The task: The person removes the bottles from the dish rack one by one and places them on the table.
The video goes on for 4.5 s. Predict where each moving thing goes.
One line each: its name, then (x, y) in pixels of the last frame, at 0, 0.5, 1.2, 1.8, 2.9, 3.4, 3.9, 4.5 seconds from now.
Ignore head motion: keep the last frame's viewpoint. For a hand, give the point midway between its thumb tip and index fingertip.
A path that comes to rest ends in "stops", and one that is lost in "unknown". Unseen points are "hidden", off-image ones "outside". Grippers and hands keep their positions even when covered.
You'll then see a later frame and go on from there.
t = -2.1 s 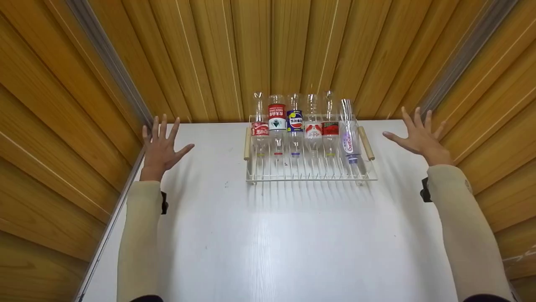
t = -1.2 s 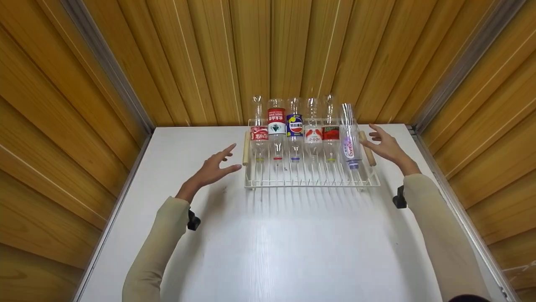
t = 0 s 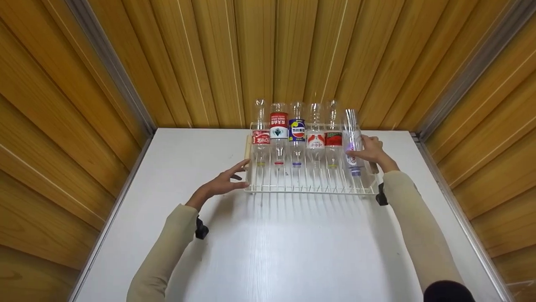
clear bottle with purple label: (353, 143) (352, 143) (354, 133) (358, 120) (337, 121) (321, 125) (308, 141) (300, 166)
right hand: (358, 147) (357, 147) (358, 137) (361, 127) (344, 136) (336, 142) (331, 150) (324, 159)

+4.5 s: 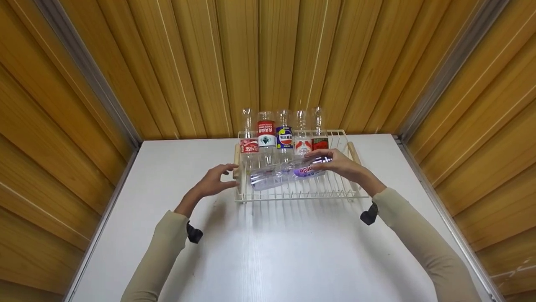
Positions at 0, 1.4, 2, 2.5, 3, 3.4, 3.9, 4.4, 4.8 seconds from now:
clear bottle with purple label: (290, 173) (280, 181) (253, 176) (235, 169) (222, 163) (212, 162) (211, 161) (218, 160) (220, 161)
left hand: (243, 177) (265, 186) (244, 185) (230, 186) (226, 180) (220, 179) (219, 174) (226, 173) (228, 174)
right hand: (313, 165) (317, 168) (346, 160) (359, 160) (365, 165) stops

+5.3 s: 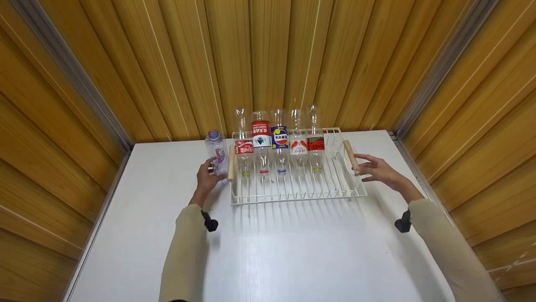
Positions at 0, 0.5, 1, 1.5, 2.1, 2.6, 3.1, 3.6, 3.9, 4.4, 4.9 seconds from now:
clear bottle with red and dark green label: (315, 140) (315, 140) (315, 140) (315, 140) (315, 140) (315, 140) (315, 140) (316, 140) (317, 140) (320, 135) (320, 124)
left hand: (225, 169) (225, 169) (216, 174) (238, 182) stops
right hand: (360, 165) (360, 165) (360, 165) (360, 165) (361, 157) (343, 144) (328, 147) (323, 153) (323, 153) (328, 149) (330, 139)

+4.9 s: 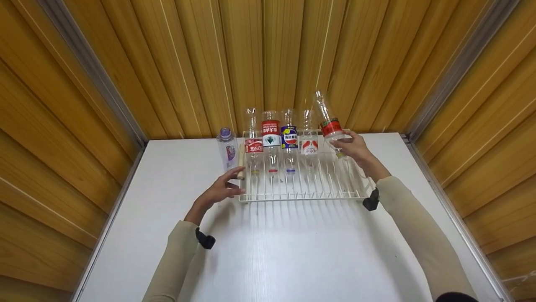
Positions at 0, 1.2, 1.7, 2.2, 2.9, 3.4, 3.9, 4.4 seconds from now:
clear bottle with red and dark green label: (330, 125) (303, 154) (299, 167) (298, 178) (293, 181) (277, 177) (240, 161) (209, 159)
left hand: (249, 181) (248, 181) (247, 171) (276, 182) (278, 189) (263, 187) (236, 180) (218, 178)
right hand: (340, 140) (328, 155) (325, 164) (323, 173) (320, 174) (338, 165) (366, 156) (372, 158)

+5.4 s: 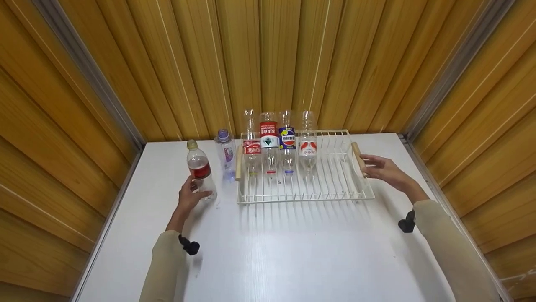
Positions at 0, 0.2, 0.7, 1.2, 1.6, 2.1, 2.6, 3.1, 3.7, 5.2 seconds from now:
clear bottle with red and dark green label: (200, 171) (203, 168) (204, 162) (206, 159) stops
left hand: (209, 184) (211, 181) (214, 176) (214, 174) (216, 175) (214, 176) (212, 186) (237, 183) (246, 185) (246, 185)
right hand: (366, 166) (366, 166) (366, 166) (366, 167) (365, 167) (366, 167) (366, 166) (367, 167) (373, 163) (318, 151)

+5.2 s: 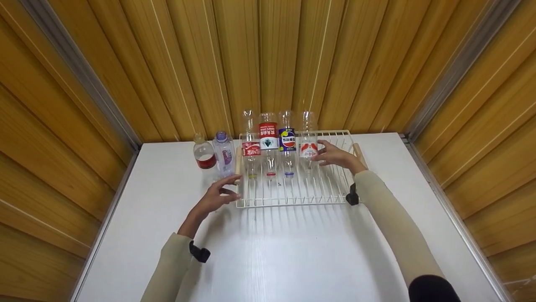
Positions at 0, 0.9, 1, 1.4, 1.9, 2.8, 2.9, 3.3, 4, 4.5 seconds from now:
clear ribbed bottle with white and red label: (308, 147) (307, 147) (309, 146) (316, 141) (318, 145) (304, 148) (301, 151) (302, 157) (294, 177) (287, 188)
left hand: (245, 189) (245, 188) (245, 188) (245, 189) (245, 188) (245, 188) (244, 189) (245, 189) (248, 182) (273, 193)
right hand: (319, 153) (316, 156) (317, 156) (325, 153) (328, 159) (326, 155) (324, 155) (325, 159) (319, 173) (312, 180)

